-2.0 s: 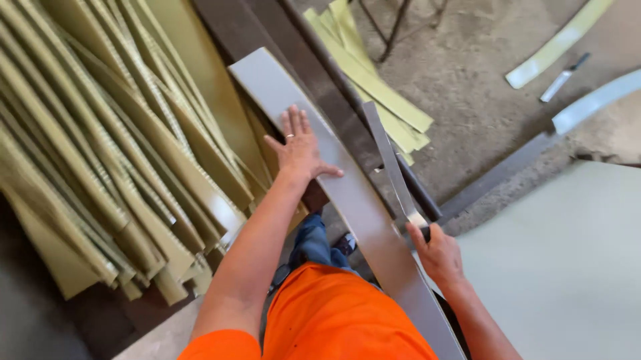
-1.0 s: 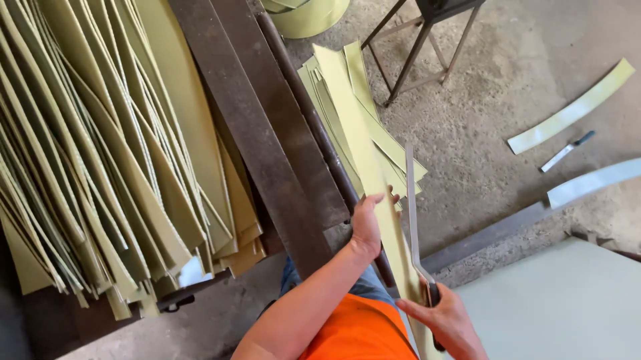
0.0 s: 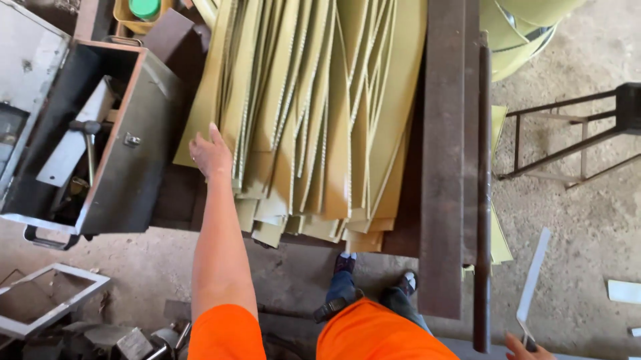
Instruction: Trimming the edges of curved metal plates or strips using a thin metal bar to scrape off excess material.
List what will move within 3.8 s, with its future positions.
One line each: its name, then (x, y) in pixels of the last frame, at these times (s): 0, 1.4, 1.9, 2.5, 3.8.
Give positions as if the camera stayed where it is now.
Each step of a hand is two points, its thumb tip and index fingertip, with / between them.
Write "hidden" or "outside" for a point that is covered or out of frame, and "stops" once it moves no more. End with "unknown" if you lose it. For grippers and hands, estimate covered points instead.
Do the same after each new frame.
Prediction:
thin offset metal bar with black handle: (529, 290) (466, 267) (465, 273) (461, 268) (507, 316)
curved metal strip, gray and yellow-green: hidden (219, 63) (217, 40) (387, 125) (435, 135)
left hand: (212, 125)/(198, 134) (211, 153)/(193, 149) (213, 137)/(181, 119) (348, 235)/(391, 225) (447, 227)/(450, 203)
right hand: (509, 334)/(513, 341) (462, 331)/(480, 342) (457, 333)/(472, 346) (468, 328)/(480, 335) outside

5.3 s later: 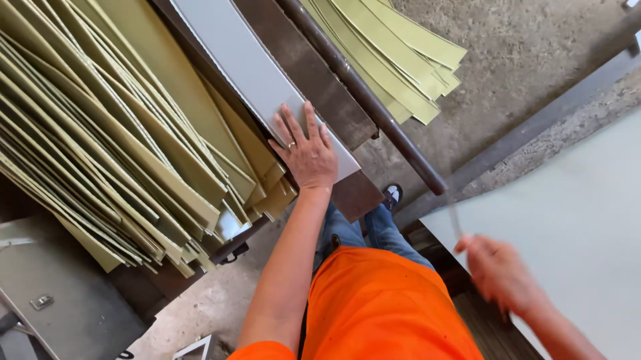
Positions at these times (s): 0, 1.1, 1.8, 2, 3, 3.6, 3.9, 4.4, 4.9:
thin offset metal bar with black handle: (456, 222) (381, 187) (368, 168) (427, 153) (380, 138) (359, 111) (411, 164) (436, 168) (362, 182)
curved metal strip, gray and yellow-green: (245, 60) (245, 61) (236, 55) (241, 59) (238, 60) (233, 57) (257, 88) (265, 103) (260, 101)
left hand: (324, 127)/(307, 104) (320, 130)/(298, 108) (321, 132)/(299, 109) (308, 121)/(290, 98) (306, 120)/(287, 98) (312, 123)/(292, 102) (316, 130)/(296, 106) (314, 137)/(298, 112) (313, 135)/(292, 112)
right hand: (476, 238)/(465, 254) (403, 223)/(412, 230) (380, 203)/(402, 212) (428, 195)/(439, 198) (392, 170)/(397, 188) (353, 167)/(381, 161) (402, 218)/(430, 218) (443, 225)/(439, 249) (388, 229)/(397, 249)

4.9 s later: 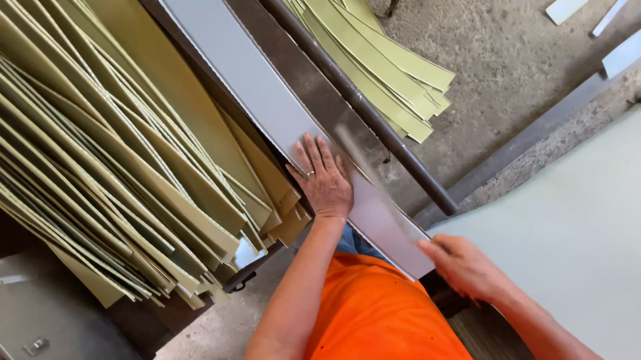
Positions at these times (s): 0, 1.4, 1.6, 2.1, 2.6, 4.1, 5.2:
thin offset metal bar with black handle: (391, 200) (391, 167) (390, 156) (388, 150) (463, 223) (407, 201) (357, 172)
curved metal strip, gray and yellow-green: (285, 125) (293, 117) (294, 115) (300, 119) (360, 191) (359, 191) (347, 183)
left hand: (339, 155)/(318, 134) (321, 128)/(307, 105) (325, 130)/(307, 106) (324, 132)/(309, 111) (345, 145)/(327, 121) (341, 151)/(324, 126) (304, 117)/(285, 95)
right hand: (422, 245)/(432, 265) (409, 197)/(424, 218) (420, 166)/(421, 193) (393, 211)/(420, 219) (460, 279)/(482, 278) (426, 230)/(432, 244) (402, 199)/(410, 208)

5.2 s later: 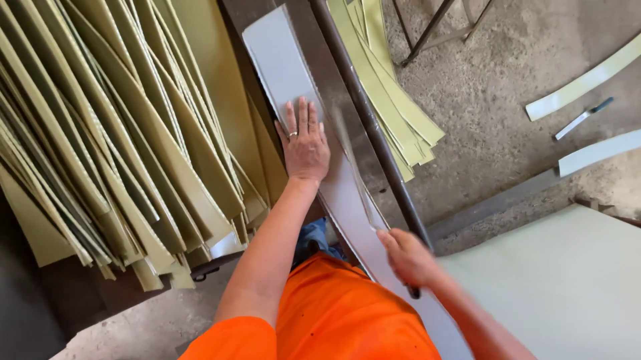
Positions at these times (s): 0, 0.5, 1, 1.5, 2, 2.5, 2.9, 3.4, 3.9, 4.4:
thin offset metal bar with black handle: (365, 192) (380, 167) (425, 129) (366, 159) (363, 127) (386, 110) (358, 116) (354, 96) (434, 159) (444, 193)
curved metal strip, gray and yellow-green: (346, 200) (351, 198) (351, 192) (346, 183) (346, 182) (346, 178) (343, 172) (344, 178) (351, 187) (382, 211)
left hand: (322, 128)/(311, 102) (323, 124)/(314, 99) (311, 93)/(300, 68) (310, 92)/(299, 64) (309, 91)/(299, 63) (306, 79)/(295, 53) (305, 79)/(294, 52) (305, 77)/(296, 53) (306, 74)/(296, 49) (307, 74)/(290, 47)
right hand: (403, 227)/(404, 237) (394, 216)/(399, 236) (430, 184)/(426, 211) (398, 167)/(390, 183) (381, 175)/(388, 199) (403, 125)/(396, 154) (388, 119)/(384, 155) (366, 137)/(372, 160) (432, 207)/(437, 232) (430, 245)/(446, 255)

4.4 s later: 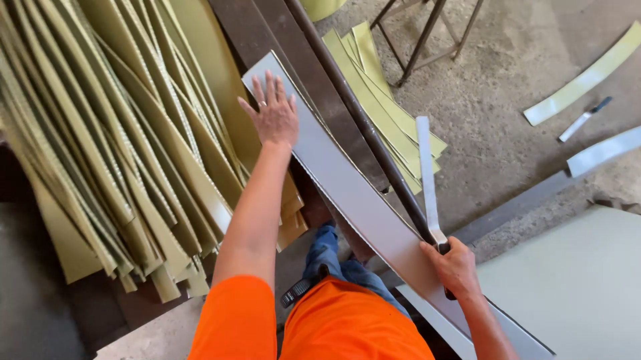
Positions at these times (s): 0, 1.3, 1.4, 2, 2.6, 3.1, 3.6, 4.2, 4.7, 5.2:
thin offset metal bar with black handle: (430, 195) (382, 211) (372, 201) (347, 164) (358, 140) (363, 166) (392, 178) (379, 164) (404, 185) (389, 215)
curved metal strip, gray and yellow-green: (371, 215) (273, 136) (274, 138) (283, 131) (281, 127) (277, 119) (270, 117) (277, 111) (277, 110) (271, 116)
left hand: (290, 97)/(274, 76) (332, 210)/(288, 160) (329, 209)/(284, 151) (328, 200)/(284, 132) (325, 199)/(286, 130) (324, 201)/(284, 134) (344, 226)/(304, 161) (346, 226)/(308, 158) (347, 224)/(310, 156) (351, 215)/(322, 147)
right hand: (423, 247)/(440, 257) (393, 281)/(402, 281) (392, 265)/(406, 265) (371, 199)/(388, 205) (377, 184)/(393, 196) (389, 207)/(407, 215) (406, 239)/(413, 248) (391, 214)/(411, 226) (418, 241)/(432, 261) (410, 260)/(425, 280)

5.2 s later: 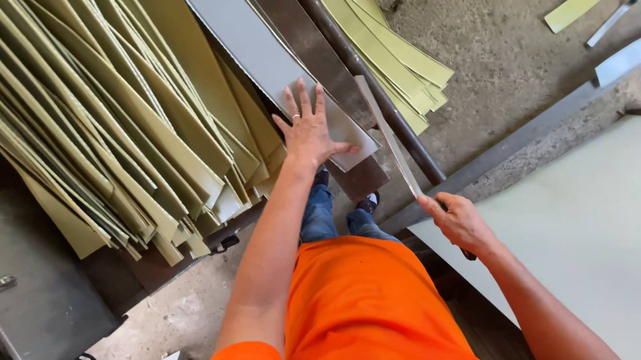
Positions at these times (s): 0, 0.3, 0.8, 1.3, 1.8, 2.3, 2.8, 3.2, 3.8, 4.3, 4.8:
thin offset metal bar with black handle: (397, 155) (397, 173) (422, 143) (413, 164) (381, 187) (405, 170) (395, 172) (401, 162) (385, 148) (421, 134) (387, 189)
curved metal strip, gray and yellow-green: (255, 50) (259, 45) (262, 36) (266, 45) (268, 58) (277, 65) (264, 66) (271, 67) (268, 56) (264, 56) (260, 59)
left hand: (355, 158)/(317, 85) (354, 162)/(320, 89) (352, 163)/(319, 89) (336, 171)/(309, 101) (312, 135)/(281, 140) (315, 127)/(308, 145) (315, 125)/(306, 140) (315, 124)/(307, 144) (310, 128)/(308, 147) stops
right hand: (421, 200)/(438, 220) (424, 215)/(442, 237) (428, 187)/(434, 205) (432, 215)/(451, 228) (407, 236)/(417, 231) (417, 229)/(430, 240) (415, 222)/(428, 237) (421, 213)/(436, 228) (407, 215)/(427, 224) (410, 221)/(426, 229) (411, 234)/(428, 241)

